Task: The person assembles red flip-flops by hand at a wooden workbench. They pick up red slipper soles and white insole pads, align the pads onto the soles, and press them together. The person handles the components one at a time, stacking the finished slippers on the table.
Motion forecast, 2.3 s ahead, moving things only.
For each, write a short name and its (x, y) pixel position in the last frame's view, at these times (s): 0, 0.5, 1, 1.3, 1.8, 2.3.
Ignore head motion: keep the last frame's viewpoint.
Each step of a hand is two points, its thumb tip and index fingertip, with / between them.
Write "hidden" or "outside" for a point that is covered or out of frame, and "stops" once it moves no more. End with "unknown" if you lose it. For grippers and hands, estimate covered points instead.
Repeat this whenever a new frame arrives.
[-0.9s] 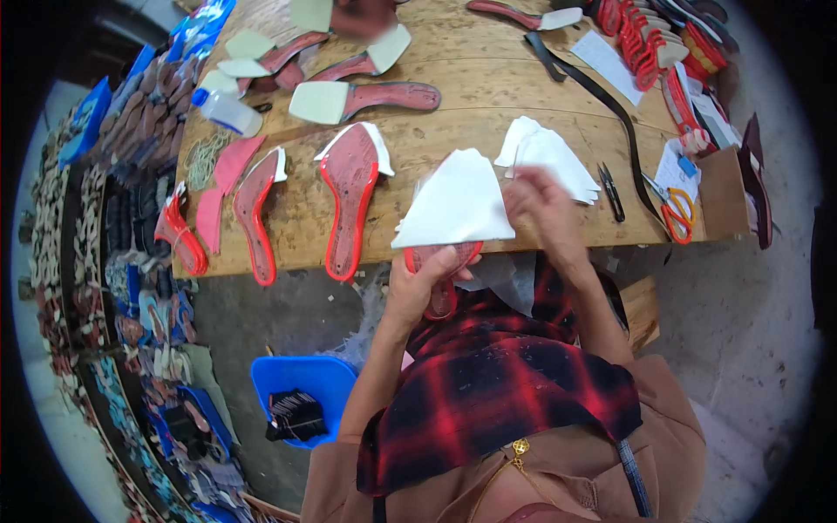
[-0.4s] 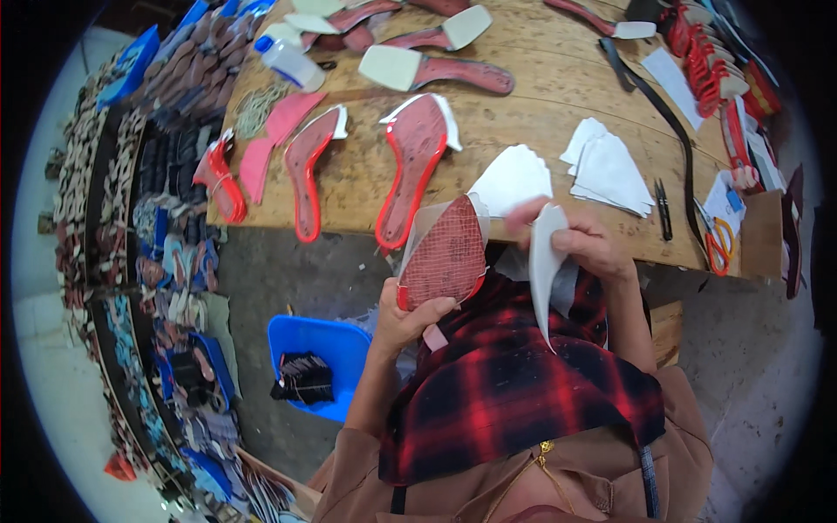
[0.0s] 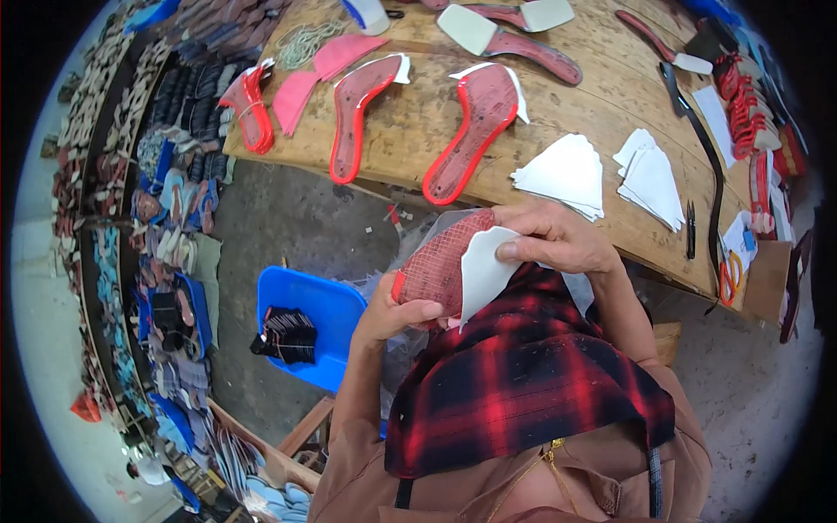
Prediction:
red shoe sole with mesh: (438, 269) (396, 283) (332, 264) (508, 240) (527, 230) (524, 226)
white triangular insole pad: (484, 269) (451, 284) (473, 260) (505, 191) (525, 193) (516, 198)
left hand: (433, 308)/(443, 285) (401, 309)/(418, 243) (292, 262)/(340, 256) (497, 287)/(507, 254) (512, 271)/(524, 259) (512, 256)/(517, 246)
right hand: (504, 254)/(489, 254) (469, 271)/(453, 269) (490, 249)/(488, 244) (557, 196)/(526, 183) (580, 196)/(544, 185) (574, 195)/(546, 187)

